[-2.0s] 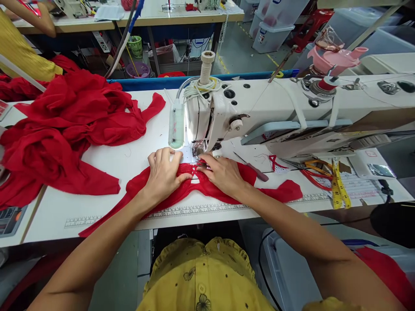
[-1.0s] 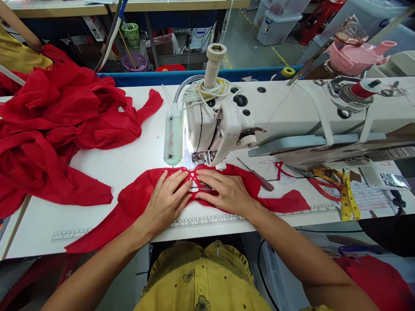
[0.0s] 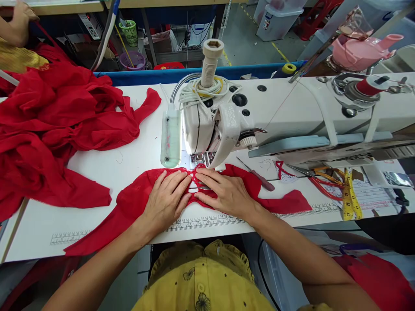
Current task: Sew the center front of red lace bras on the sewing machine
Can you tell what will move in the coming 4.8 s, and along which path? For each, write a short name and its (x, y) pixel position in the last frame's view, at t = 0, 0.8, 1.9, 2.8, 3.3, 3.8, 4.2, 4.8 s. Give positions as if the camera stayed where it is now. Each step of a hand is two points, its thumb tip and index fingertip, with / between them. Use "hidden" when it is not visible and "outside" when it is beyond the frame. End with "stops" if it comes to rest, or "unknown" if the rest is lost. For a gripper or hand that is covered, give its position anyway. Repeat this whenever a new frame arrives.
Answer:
small metal thread snips: (205, 187) (207, 185) (206, 185) (205, 187) (199, 189) (197, 188) (196, 187) (207, 177)
left hand: (188, 193)/(194, 177) (192, 197)/(191, 174) (191, 198)/(188, 179) (187, 197)/(191, 190) stops
right hand: (197, 192)/(195, 174) (199, 205)/(195, 173) (199, 205)/(195, 174) (199, 204)/(198, 175) (198, 191)/(198, 187) (198, 187)/(200, 190) (196, 186)/(199, 188) (207, 183)/(204, 173)

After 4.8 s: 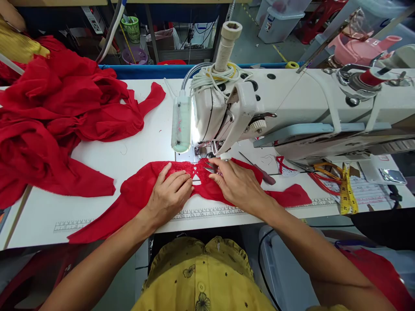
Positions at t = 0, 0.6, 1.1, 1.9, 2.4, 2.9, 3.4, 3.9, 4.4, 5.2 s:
small metal thread snips: (211, 168) (200, 186) (207, 182) (211, 184) (211, 185) (210, 182) (213, 183) (208, 173) (214, 174) (213, 167)
left hand: (191, 186)/(196, 182) (190, 185)/(194, 183) (191, 186)/(196, 177) (190, 185)/(194, 170) (188, 184)/(196, 172) (187, 184)/(197, 173) (188, 185)/(197, 174) (189, 170)/(185, 157) (201, 173)/(191, 179) (205, 176)/(204, 182)
right hand: (211, 174)/(208, 165) (204, 181)/(195, 177) (204, 180)/(197, 171) (200, 188)/(200, 166) (201, 187)/(200, 169) (203, 184)/(202, 169) (204, 184)/(201, 168) (217, 173)/(208, 160) (212, 172)/(202, 161) (205, 171)/(207, 168)

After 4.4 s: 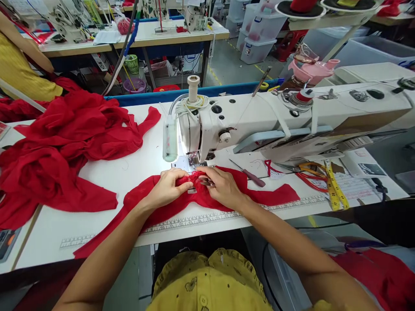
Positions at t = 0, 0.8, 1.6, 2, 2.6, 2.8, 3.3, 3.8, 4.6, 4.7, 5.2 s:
small metal thread snips: (206, 181) (204, 175) (200, 183) (199, 183) (198, 183) (199, 182) (210, 181) (208, 182) (215, 172) (206, 185) (206, 192)
left hand: (194, 181)/(186, 187) (196, 182)/(196, 188) (196, 180)/(196, 182) (196, 180)/(196, 183) (197, 181)/(196, 184) (197, 180)/(196, 184) (198, 181)/(198, 185) (199, 183)/(198, 191) (184, 182)/(185, 181) (183, 188)/(187, 192) (185, 197)/(190, 184)
right hand: (204, 179)/(194, 170) (198, 179)/(199, 176) (201, 189)/(204, 180) (201, 187)/(205, 179) (207, 188)/(202, 179) (208, 188)/(200, 180) (200, 182)/(201, 184) (201, 185)/(206, 190) (217, 175)/(208, 173) (209, 180)/(198, 179) (211, 187)/(194, 182)

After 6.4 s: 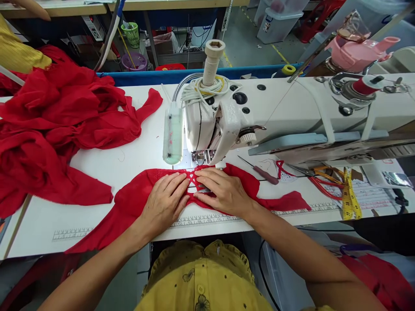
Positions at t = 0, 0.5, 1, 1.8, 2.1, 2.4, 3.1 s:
right hand: (196, 194)/(195, 181) (195, 195)/(196, 183) (195, 195)/(196, 183) (198, 202)/(196, 181) (202, 201)/(199, 183) (199, 193)/(194, 182) (197, 203)/(195, 178)

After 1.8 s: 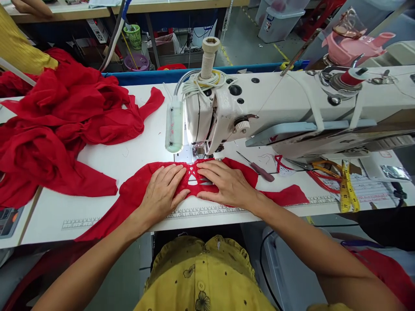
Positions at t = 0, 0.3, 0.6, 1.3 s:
right hand: (199, 194)/(196, 174) (203, 192)/(200, 175) (200, 184)/(195, 175) (198, 195)/(196, 171)

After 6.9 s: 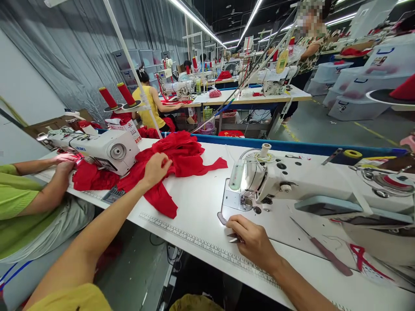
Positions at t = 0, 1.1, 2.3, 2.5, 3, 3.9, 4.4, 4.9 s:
red lace bra: (176, 164) (230, 254) (243, 236) (242, 234) (242, 234) (243, 234) (244, 233) (242, 229)
small metal thread snips: (235, 237) (261, 267) (269, 257) (255, 256) (253, 231) (262, 224) (260, 221) (256, 219)
left hand: (170, 161)/(168, 161) (232, 252)/(228, 240) (232, 241)/(237, 228) (233, 235)/(240, 230) (242, 233)/(234, 224) (244, 222)/(241, 228) (243, 221)/(241, 228) (240, 218)/(238, 222)
right hand: (244, 231)/(229, 229) (252, 255)/(240, 238) (272, 252)/(255, 236) (264, 254)/(245, 242) (264, 235)/(249, 221) (249, 227)/(245, 226) (248, 224)/(248, 227) (246, 222)/(246, 223)

